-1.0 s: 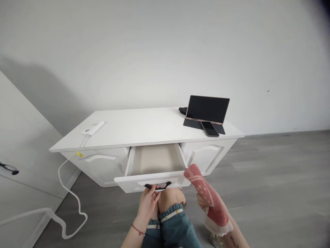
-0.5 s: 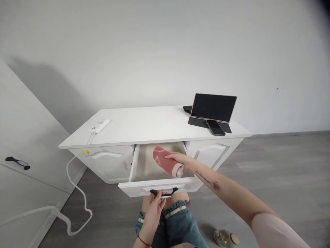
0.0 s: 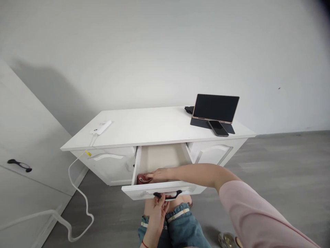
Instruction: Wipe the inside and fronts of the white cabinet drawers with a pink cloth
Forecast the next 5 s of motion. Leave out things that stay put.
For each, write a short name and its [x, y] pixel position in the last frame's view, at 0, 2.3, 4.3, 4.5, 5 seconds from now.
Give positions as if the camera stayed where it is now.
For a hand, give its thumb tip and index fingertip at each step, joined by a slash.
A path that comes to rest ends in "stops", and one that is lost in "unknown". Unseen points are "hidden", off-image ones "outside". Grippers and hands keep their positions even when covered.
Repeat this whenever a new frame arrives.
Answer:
pink cloth: [144, 179] hidden [126, 196] [146, 190] [198, 182]

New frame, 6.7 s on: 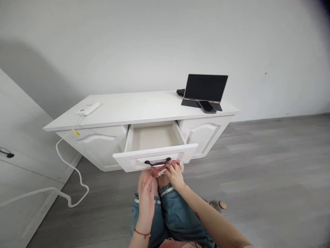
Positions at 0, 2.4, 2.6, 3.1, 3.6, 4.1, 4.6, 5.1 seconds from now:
pink cloth: [165, 168] [153, 152] [182, 148] [201, 161] [211, 188] [203, 165] [202, 155] [203, 156]
white drawer with black handle: [156, 156] [156, 158] [156, 158] [153, 146] [152, 133] stops
left hand: [148, 180]/[147, 175] [155, 164]/[155, 162] [155, 163]/[155, 163] [154, 149]/[154, 151] [152, 134]/[152, 135] [152, 131]/[152, 133] [154, 148]/[152, 147] [154, 147]/[154, 149]
right hand: [166, 171]/[163, 171] [162, 165]/[156, 153] [180, 158]/[181, 149] [198, 166]/[199, 162] [213, 188]/[215, 186] [205, 165]/[198, 160] [203, 151]/[197, 150] [204, 153]/[199, 153]

